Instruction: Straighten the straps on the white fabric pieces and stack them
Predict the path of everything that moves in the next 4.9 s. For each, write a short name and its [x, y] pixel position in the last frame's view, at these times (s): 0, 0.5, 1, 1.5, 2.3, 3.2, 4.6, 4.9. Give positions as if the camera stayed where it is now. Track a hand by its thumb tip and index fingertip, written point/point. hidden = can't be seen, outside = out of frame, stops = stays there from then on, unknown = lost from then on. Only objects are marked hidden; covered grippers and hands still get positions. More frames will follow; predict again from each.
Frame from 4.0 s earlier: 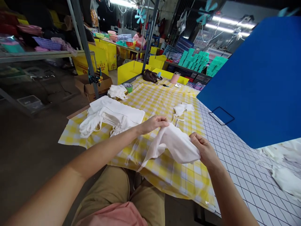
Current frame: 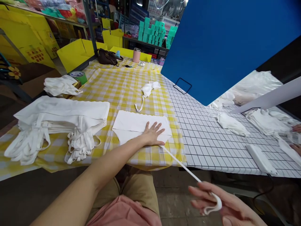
left hand: [165, 145]/[164, 130] [165, 145]/[164, 129] [163, 145]/[164, 130] [177, 139]/[175, 142] [154, 132]/[156, 131] [156, 130]/[156, 131] [153, 131]/[156, 132] [145, 127]/[150, 122]

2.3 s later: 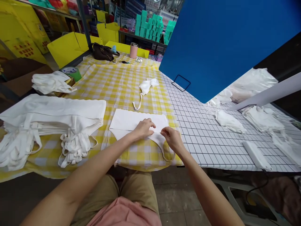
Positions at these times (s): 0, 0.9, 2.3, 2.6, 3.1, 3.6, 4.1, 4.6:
left hand: [153, 131]/[155, 130] [154, 129]/[155, 130] [152, 130]/[155, 131] [144, 127]/[149, 121] [125, 143]/[127, 131] [125, 144]/[127, 131] [145, 137]/[151, 135] [138, 131]/[138, 136]
right hand: [162, 132]/[162, 135] [161, 130]/[157, 131] [170, 160]/[170, 157] [159, 182]/[156, 177] [109, 177]/[110, 186] [152, 174]/[158, 182] [145, 130]/[151, 136] [141, 131]/[136, 125]

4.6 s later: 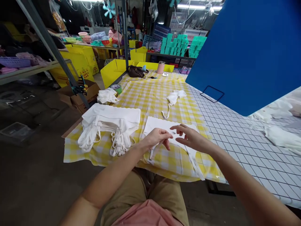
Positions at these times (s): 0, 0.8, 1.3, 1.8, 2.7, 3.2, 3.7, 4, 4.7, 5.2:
white strappy camisole top: [170, 131] [170, 131] [171, 132] [172, 131] [171, 130] [171, 129] [173, 133] [175, 133] [172, 131] [190, 102]
left hand: [175, 135]/[173, 139] [171, 134]/[167, 136] [158, 136]/[162, 133] [160, 133]/[161, 134] [160, 132]/[160, 134] [161, 132]/[161, 134] [160, 134]/[161, 134] [155, 126]/[156, 124] [152, 119]/[152, 118] [155, 101]/[152, 100]
right hand: [175, 136]/[169, 130] [167, 135]/[167, 135] [169, 138]/[165, 137] [168, 136]/[162, 134] [164, 133]/[161, 133] [163, 133]/[160, 132] [158, 168]/[154, 158] [173, 156]/[170, 147] [192, 129]/[195, 128] [215, 113]/[218, 111]

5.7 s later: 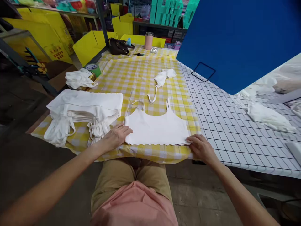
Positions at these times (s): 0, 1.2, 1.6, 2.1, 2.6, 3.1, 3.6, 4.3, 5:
white strappy camisole top: [158, 129] [174, 126] [158, 123] [159, 119] [161, 111] [100, 79] [63, 103] [93, 104] [86, 103]
left hand: [124, 134]/[131, 135] [124, 97]/[125, 102] [134, 106]/[134, 111] [135, 102]/[136, 106] [136, 95]/[136, 100] [14, 42]/[40, 60] [33, 83]/[34, 90] [66, 89]/[68, 92] [103, 96]/[103, 90]
right hand: [191, 143]/[186, 141] [221, 110]/[223, 113] [183, 113]/[186, 117] [184, 111]/[185, 113] [189, 103]/[191, 105] [221, 63]/[216, 68] [106, 85]/[113, 93] [121, 93]/[122, 97] [153, 88]/[153, 92]

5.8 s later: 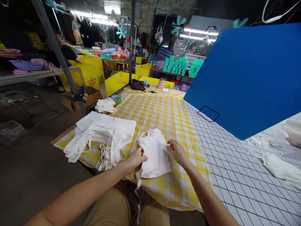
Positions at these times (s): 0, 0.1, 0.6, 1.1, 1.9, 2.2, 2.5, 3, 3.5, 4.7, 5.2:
white strappy camisole top: [154, 154] [154, 155] [158, 155] [159, 164] [165, 150] [164, 147] [155, 144] [159, 153] [158, 150] [158, 157] [158, 153]
right hand: [169, 147]/[167, 146] [166, 144]/[166, 144] [172, 144]/[174, 149] [169, 152]/[172, 155] [178, 131]/[176, 133] [169, 140]/[172, 127] [174, 142]/[173, 144] [182, 147]/[180, 149] [174, 155]/[172, 152] [169, 140]/[164, 145] [165, 143]/[165, 144]

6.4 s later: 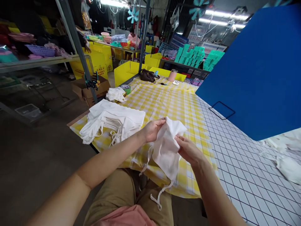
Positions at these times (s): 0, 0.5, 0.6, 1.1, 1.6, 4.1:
white strappy camisole top: [168, 146] [165, 153] [165, 153] [166, 157] [174, 153] [215, 151]
left hand: [167, 122]/[168, 121] [162, 126]/[163, 124] [165, 130]/[167, 125] [169, 146]/[169, 145] [175, 138]/[179, 132] [152, 132]/[150, 132]
right hand: [173, 135]/[168, 136] [176, 127]/[180, 131] [174, 130]/[176, 133] [173, 149]/[179, 155] [179, 129]/[182, 137] [296, 134]/[285, 140]

